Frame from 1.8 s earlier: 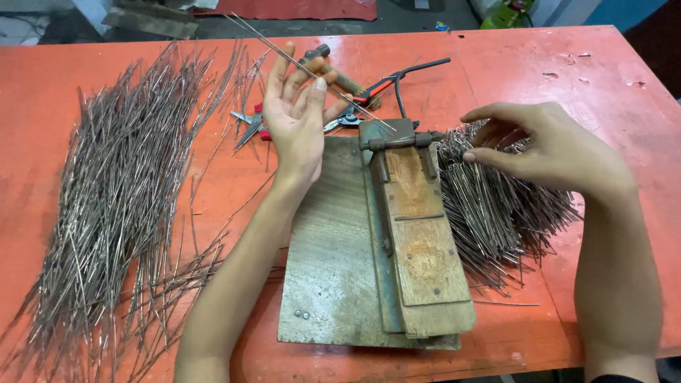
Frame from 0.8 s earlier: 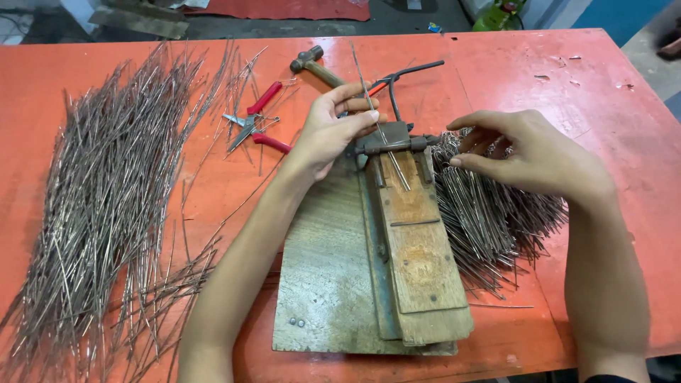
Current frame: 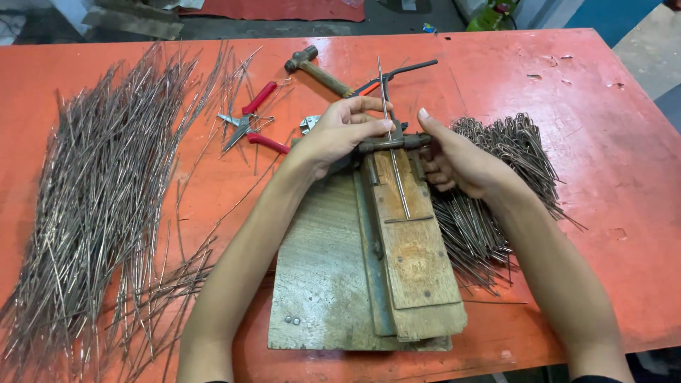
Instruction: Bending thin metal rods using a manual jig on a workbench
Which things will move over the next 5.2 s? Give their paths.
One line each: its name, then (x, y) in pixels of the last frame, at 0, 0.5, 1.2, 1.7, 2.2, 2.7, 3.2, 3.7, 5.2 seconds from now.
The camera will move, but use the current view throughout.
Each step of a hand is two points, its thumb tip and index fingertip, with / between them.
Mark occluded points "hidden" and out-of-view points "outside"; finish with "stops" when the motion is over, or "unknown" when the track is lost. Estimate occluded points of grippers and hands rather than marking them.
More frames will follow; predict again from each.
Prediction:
small bunch of thin metal rods: (390, 138) (392, 138) (391, 140) (391, 138) (392, 133) (399, 165) (404, 184) (394, 177) (394, 177)
bent metal lever handle of the jig: (386, 77) (386, 77) (388, 45) (388, 49) (394, 32) (472, 23) (524, 209) (533, 138) (397, 10)
left hand: (393, 126)/(392, 106) (392, 128)/(392, 108) (391, 114)/(394, 107) (392, 132)/(390, 110) (374, 127)/(385, 118) (359, 154)/(378, 131) stops
right hand: (419, 113)/(417, 159) (413, 117)/(420, 153) (409, 120)/(411, 133) (404, 107)/(403, 134) (400, 113)/(408, 127) (408, 122)/(430, 102) (413, 144)/(445, 145) (459, 134)/(439, 129) (421, 106)/(411, 128)

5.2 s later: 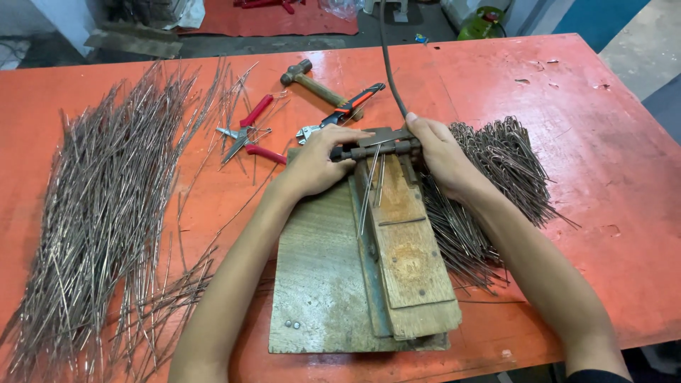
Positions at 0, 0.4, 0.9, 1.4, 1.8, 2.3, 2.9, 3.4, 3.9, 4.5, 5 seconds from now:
small bunch of thin metal rods: (373, 181) (373, 181) (373, 181) (373, 181) (368, 187) (367, 181) (376, 140) (376, 138) (380, 138) (507, 126) hidden
bent metal lever handle of the jig: (383, 27) (376, 73) (375, 88) stops
left hand: (354, 162)/(371, 140) (354, 164)/(375, 128) (352, 148)/(368, 118) (364, 264)/(378, 166) (369, 251)/(385, 162) (367, 236)/(387, 156) (331, 171)/(348, 129) (334, 175)/(350, 132) (338, 179)/(350, 135) (355, 160)/(355, 128) (228, 127)/(202, 93)
right hand: (410, 115)/(402, 137) (402, 127)/(405, 149) (408, 126)/(415, 159) (391, 156)/(382, 138) (385, 157)/(377, 142) (390, 152)/(379, 133) (411, 129)/(408, 114) (410, 119)/(412, 107) (412, 117)/(414, 107) (522, 84)/(519, 71) (484, 133)/(471, 121)

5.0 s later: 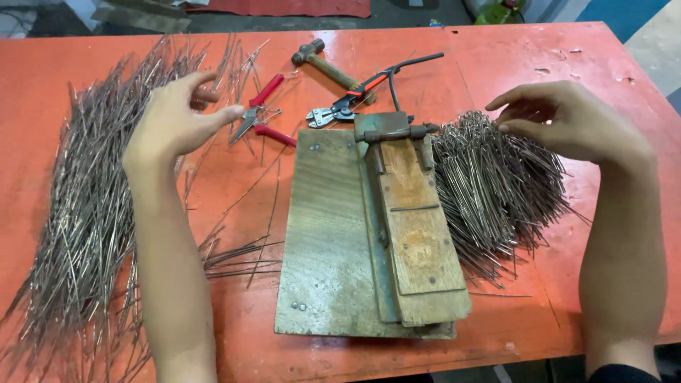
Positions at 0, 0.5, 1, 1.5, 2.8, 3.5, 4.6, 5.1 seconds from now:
small bunch of thin metal rods: hidden hidden hidden hidden (154, 96) (220, 99) (210, 105) (229, 79)
left hand: (241, 110)/(216, 73) (163, 140)/(162, 118) (164, 136)/(161, 114) (158, 131)/(152, 111) (107, 41)/(115, 16) (215, 121)/(216, 88) (197, 132)/(210, 115) (220, 65)/(230, 33)
right hand: (504, 127)/(491, 114) (479, 170)/(472, 134) (452, 191)/(444, 152) (443, 193)/(434, 157) (438, 200)/(428, 161) (436, 203)/(425, 167) stops

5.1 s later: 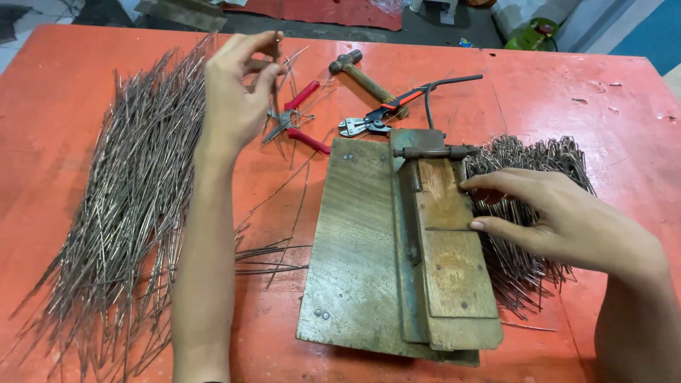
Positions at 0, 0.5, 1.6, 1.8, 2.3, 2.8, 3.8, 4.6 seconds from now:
small bunch of thin metal rods: (276, 80) (308, 82) (373, 52) (381, 62) (384, 79) (382, 91) (384, 92) (428, 138)
left hand: (269, 65)/(284, 36) (304, 91)/(315, 62) (381, 48)/(364, 11) (386, 55)/(370, 28) (394, 82)/(384, 58) (387, 89)/(379, 78) (388, 90)/(384, 77) (434, 139)/(433, 111)
right hand: (474, 228)/(463, 189) (474, 229)/(463, 190) (478, 225)/(466, 186) (481, 223)/(468, 186) (479, 225)/(469, 185) (477, 226)/(465, 185) (473, 231)/(461, 189) (491, 148)/(486, 157)

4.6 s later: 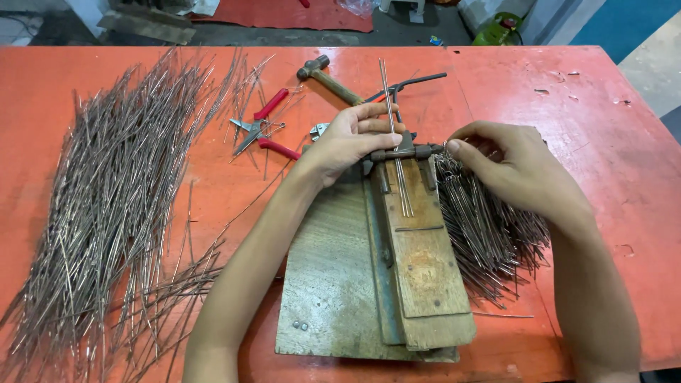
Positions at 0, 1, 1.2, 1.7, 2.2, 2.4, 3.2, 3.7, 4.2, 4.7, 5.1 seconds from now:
bent metal lever handle of the jig: (396, 90) (396, 90) (396, 90) (395, 92) (396, 74) (399, 54) (421, 28) (501, 25) (505, 22) (525, 48) (529, 227)
small bunch of thin metal rods: (395, 138) (397, 146) (396, 147) (396, 147) (398, 149) (398, 148) (400, 146) (406, 174) (405, 174) (410, 177) (409, 200)
left hand: (399, 139)/(397, 111) (401, 140)/(398, 123) (401, 141)/(398, 124) (401, 143)/(397, 124) (406, 145)/(403, 125) (402, 145)/(399, 124) (373, 160)/(389, 129) stops
right hand: (452, 144)/(449, 152) (442, 134)/(430, 142) (441, 126)/(432, 153) (402, 128)/(429, 167) (393, 130)/(420, 152) (404, 135)/(413, 148) (423, 110)/(422, 114) (446, 108)/(450, 109) (435, 135)/(446, 117) (436, 153)/(445, 134) (433, 163)/(442, 169)

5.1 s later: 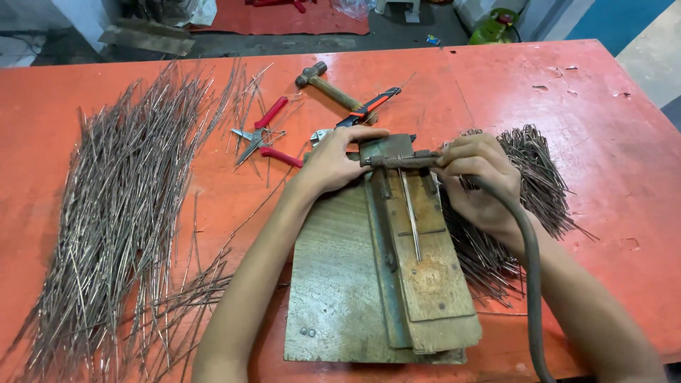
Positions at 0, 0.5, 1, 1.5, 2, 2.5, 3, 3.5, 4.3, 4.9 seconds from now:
bent metal lever handle of the jig: (528, 229) (536, 184) (454, 22) (439, 25) (414, 28) (394, 58) (392, 95) stops
small bunch of thin metal rods: (409, 205) (403, 197) (403, 197) (403, 197) (403, 197) (403, 197) (403, 197) (400, 198) (389, 168) (393, 148)
left hand: (377, 166)/(386, 133) (370, 169)/(387, 134) (373, 167)/(388, 134) (375, 166)/(385, 133) (375, 165)/(387, 133) (373, 166)/(387, 135) (371, 141)/(380, 117) (398, 254)/(401, 163) (386, 230)/(399, 155) (365, 190)/(393, 140)
right hand: (432, 167)/(441, 173) (466, 169)/(448, 165) (441, 101)/(430, 120) (437, 98)/(429, 115) (423, 115)/(416, 126) (407, 128)/(412, 139) (408, 133)/(428, 170) (423, 125)/(415, 134) (409, 135)/(393, 128) (417, 123)/(410, 112)

